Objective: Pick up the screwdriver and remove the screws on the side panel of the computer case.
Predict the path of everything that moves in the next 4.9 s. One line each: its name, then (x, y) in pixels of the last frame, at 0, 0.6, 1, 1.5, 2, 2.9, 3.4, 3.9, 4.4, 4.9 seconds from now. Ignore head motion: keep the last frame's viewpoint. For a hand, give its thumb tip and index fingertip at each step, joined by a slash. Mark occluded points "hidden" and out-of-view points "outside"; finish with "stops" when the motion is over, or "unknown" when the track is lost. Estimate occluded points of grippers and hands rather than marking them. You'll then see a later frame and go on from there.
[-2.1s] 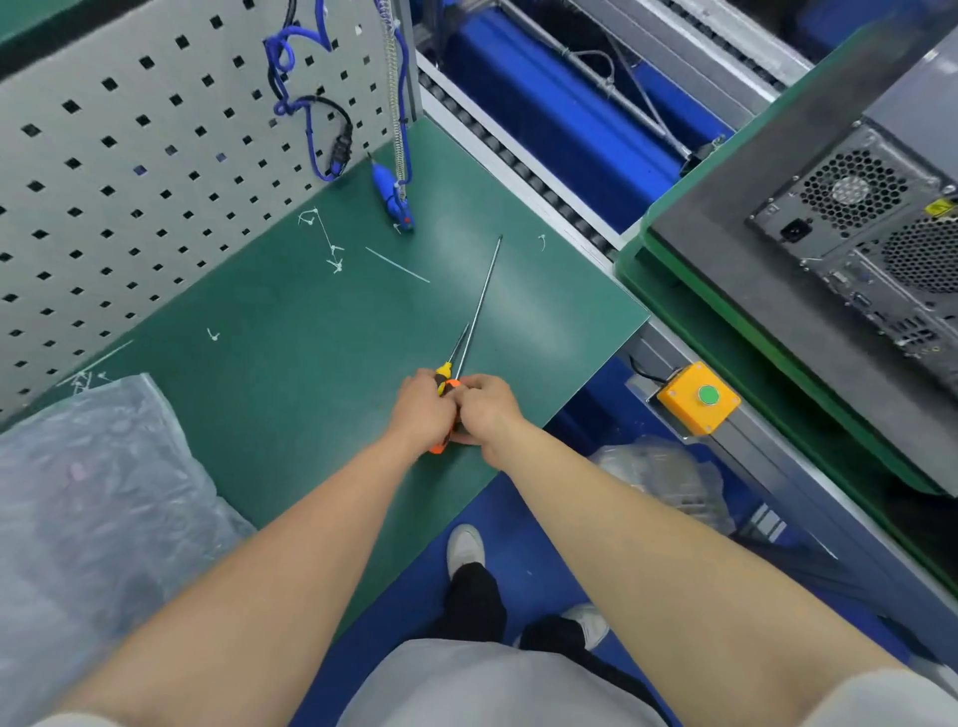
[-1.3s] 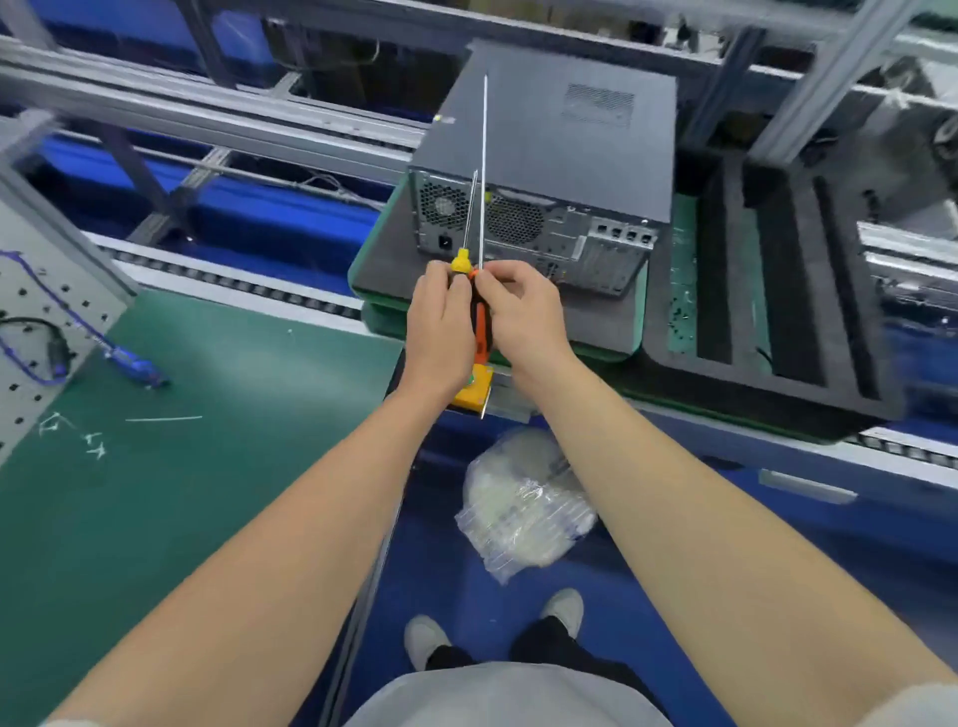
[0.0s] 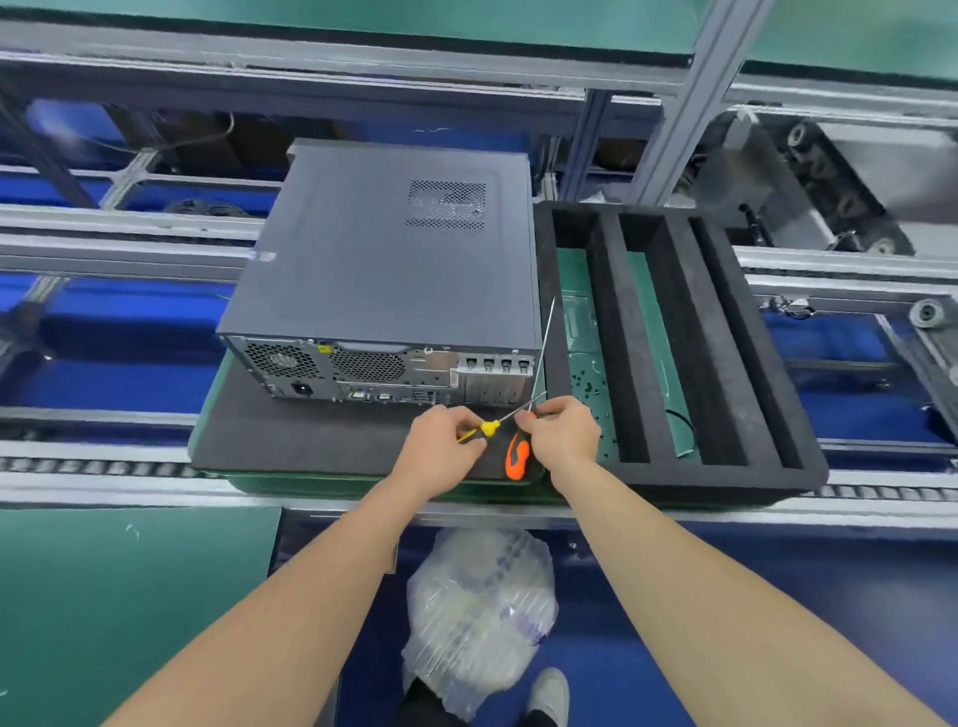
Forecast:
yellow and black screwdriver: (488, 429) (551, 401) (579, 395) (539, 448) (526, 444) (530, 428) (533, 424) (525, 425) (519, 399) (526, 400)
long orange and black screwdriver: (522, 436) (523, 464) stops
left hand: (482, 436)/(487, 427) (541, 417)/(556, 391) (572, 399)/(575, 375) (527, 379)/(545, 379) (515, 374)/(539, 368) (511, 378)/(535, 378) (512, 378)/(539, 372) (510, 297)/(514, 303) (542, 312)/(553, 315) (503, 278)/(519, 276)
right hand: (522, 410)/(537, 411) (588, 377)/(572, 390) (590, 375)/(569, 407) (540, 432)/(514, 451) (527, 433)/(502, 442) (522, 434)/(516, 452) (515, 428)/(535, 444) (529, 402)/(504, 433) (524, 413)/(509, 441) (532, 402)/(524, 441)

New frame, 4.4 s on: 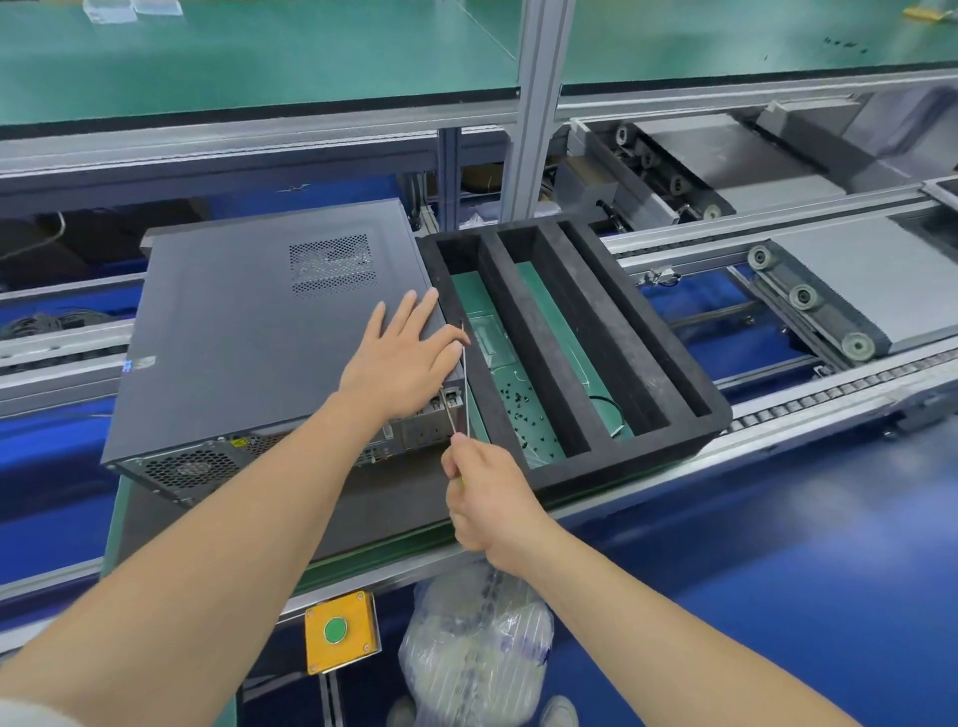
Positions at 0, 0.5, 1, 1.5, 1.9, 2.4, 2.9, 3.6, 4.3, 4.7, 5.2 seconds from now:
yellow and black screwdriver: (455, 432) (462, 430) (471, 458) (465, 455) (477, 475) (468, 465) (470, 453) (467, 472) (482, 470) (474, 478) (487, 479)
left hand: (453, 342)/(464, 342) (407, 322)/(422, 316) (459, 407)/(465, 423) (453, 405)/(463, 415) (455, 412)/(464, 414) (444, 414)/(468, 407) (468, 396)/(459, 410) (448, 409)/(463, 406) (454, 404)/(460, 405) (444, 386)/(463, 393) (444, 392)/(462, 394)
right hand: (464, 443)/(457, 475) (468, 431)/(472, 470) (470, 450)/(435, 477) (432, 475)/(462, 468) (440, 448)/(446, 477) (460, 464)/(447, 478) (463, 463)/(483, 461) (454, 452)/(436, 474) (458, 442)/(451, 473) (444, 453)/(449, 474) (450, 450)/(455, 470)

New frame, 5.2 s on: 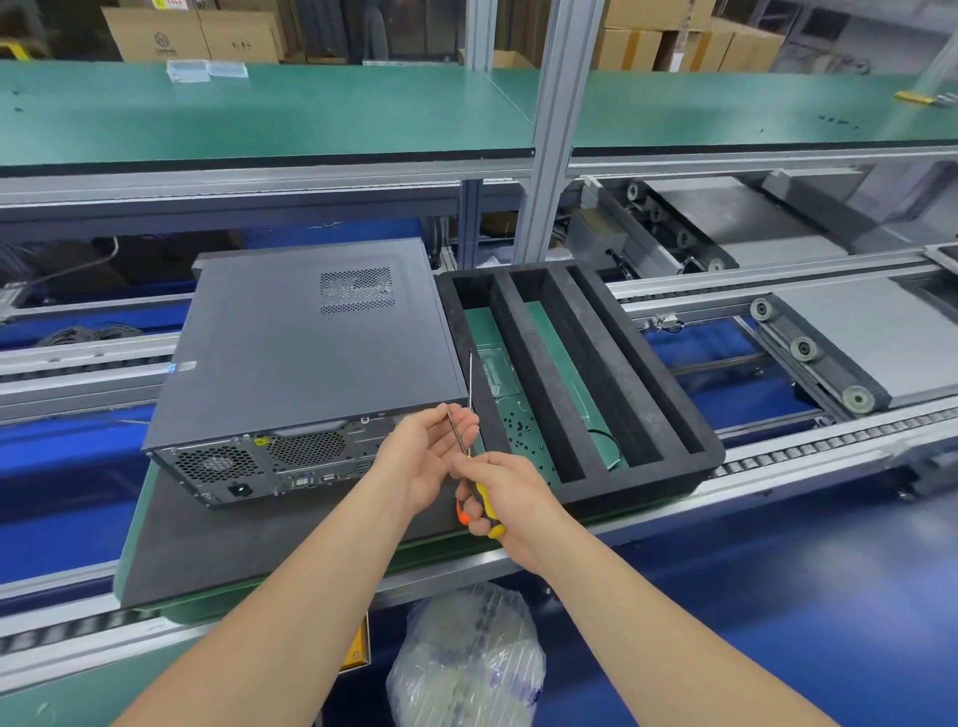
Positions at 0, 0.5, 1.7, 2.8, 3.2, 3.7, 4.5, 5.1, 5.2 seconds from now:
yellow and black screwdriver: (481, 489) (471, 492) (472, 490) (248, 530) (250, 526) (251, 525) (253, 538) (238, 521) (237, 523)
left hand: (447, 409)/(464, 412) (454, 423)/(463, 420) (446, 419)/(454, 421) (238, 456)/(262, 445) (251, 451)/(275, 439) (251, 455)/(273, 440) (242, 442)/(264, 456) (260, 448)/(268, 453) (259, 450)/(268, 454)
right hand: (449, 459)/(452, 479) (454, 462)/(452, 474) (448, 481)/(457, 493) (243, 508)/(219, 531) (246, 501)/(220, 522) (250, 503)/(222, 522) (228, 498)/(228, 517) (224, 513)/(191, 548) (219, 521)/(195, 547)

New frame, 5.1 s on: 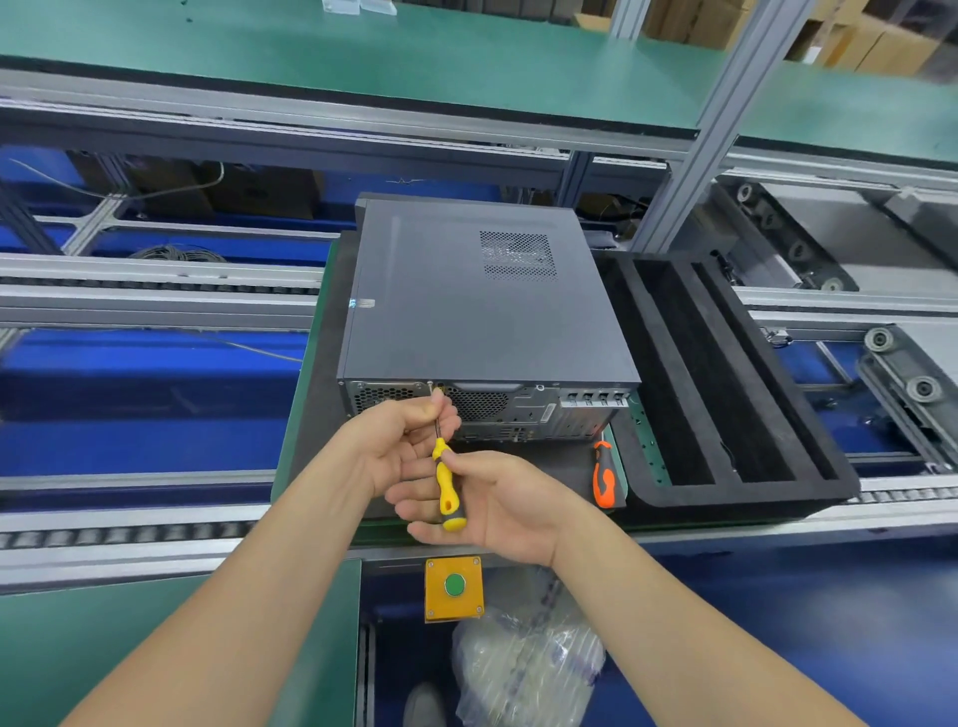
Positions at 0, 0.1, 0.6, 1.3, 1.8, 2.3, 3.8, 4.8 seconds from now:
yellow and black screwdriver: (443, 466) (442, 468) (453, 452) (426, 469) (434, 463) (446, 470) (456, 476) (531, 449)
left hand: (446, 398)/(451, 404) (443, 400)/(451, 405) (441, 402)/(458, 405) (427, 415)/(445, 410) (428, 408)/(446, 409) (446, 394)/(443, 404) (428, 403)/(441, 404) (485, 462)/(505, 434)
right hand: (433, 456)/(399, 483) (427, 463)/(403, 484) (411, 478)/(461, 474) (433, 467)/(404, 481) (408, 464)/(416, 465) (386, 454)/(411, 463) (406, 480)/(442, 482) (504, 442)/(505, 462)

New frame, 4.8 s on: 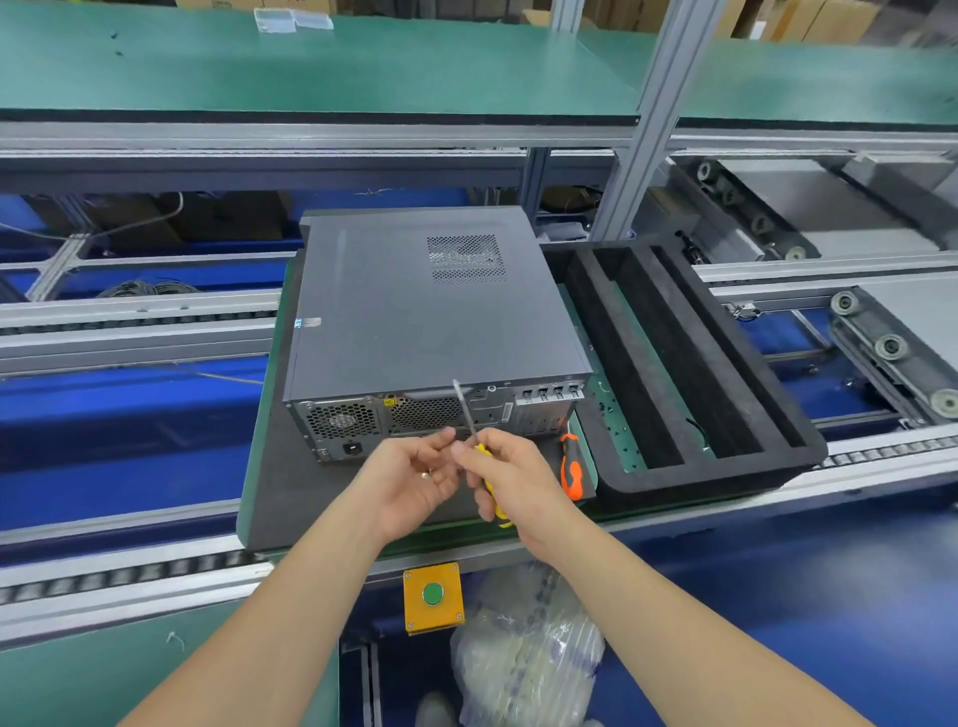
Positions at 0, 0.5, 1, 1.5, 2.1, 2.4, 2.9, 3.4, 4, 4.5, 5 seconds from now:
yellow and black screwdriver: (482, 451) (641, 416) (676, 371) (638, 398) (612, 340) (554, 325) (429, 381) (450, 466) stops
left hand: (442, 469)/(460, 438) (613, 446)/(633, 420) (679, 344)/(684, 337) (661, 354)/(658, 358) (645, 285)/(658, 285) (571, 245)/(590, 242) (381, 370)/(408, 370) (392, 490)/(399, 477) (386, 396)/(398, 391) (439, 335)/(428, 299) (454, 327)/(434, 293)
right hand: (455, 447)/(458, 466) (642, 398)/(640, 416) (697, 348)/(685, 351) (675, 374)/(658, 370) (655, 306)/(644, 308) (595, 265)/(596, 272) (459, 393)/(421, 393) (444, 478)/(439, 470) (443, 377)/(436, 405) (440, 351)/(426, 393) (444, 363)/(435, 397)

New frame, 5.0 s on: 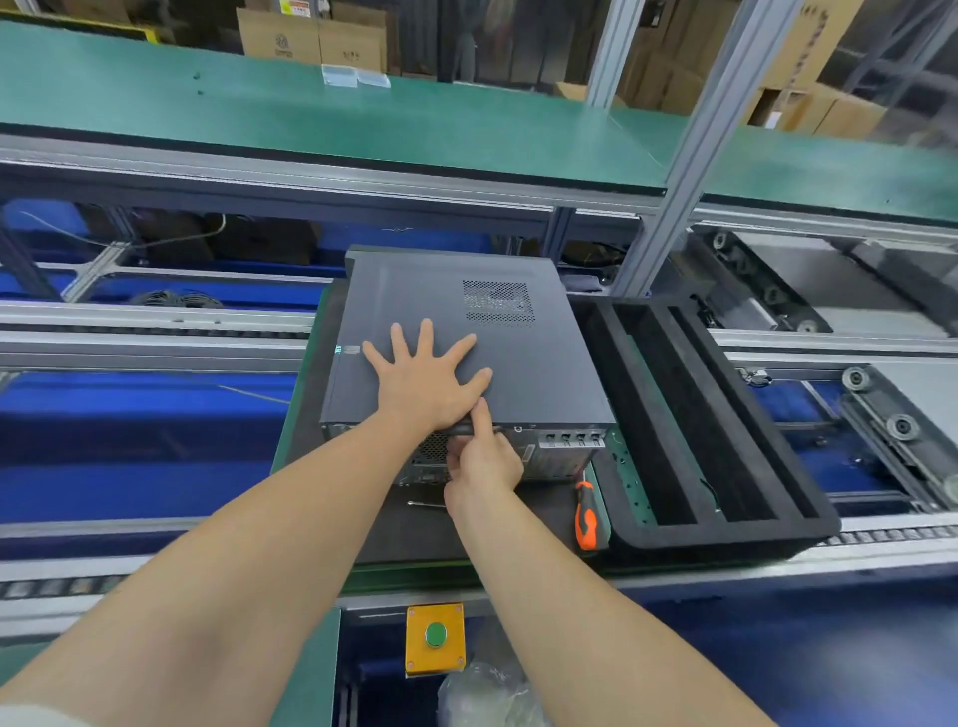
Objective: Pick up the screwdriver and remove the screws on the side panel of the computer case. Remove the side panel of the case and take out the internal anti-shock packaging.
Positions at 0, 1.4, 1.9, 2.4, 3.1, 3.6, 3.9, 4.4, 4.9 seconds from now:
grey computer side panel: (461, 337) (518, 271) (705, 267) (750, 307) (760, 307) (747, 326) (733, 334) (743, 327) (743, 327)
left hand: (487, 367)/(470, 333) (432, 244)/(467, 256) (690, 231)/(674, 225) (800, 221)/(776, 229) (802, 223)/(768, 235) (776, 270)/(768, 266) (753, 282)/(744, 274) (707, 295)/(719, 293) (492, 310)/(527, 303)
right hand: (475, 400)/(463, 433) (504, 309)/(520, 297) (740, 305)/(719, 297) (811, 383)/(808, 342) (780, 347)/(772, 347) (754, 367)/(748, 353) (737, 386)/(752, 346) (686, 402)/(740, 424) (535, 313)/(540, 297)

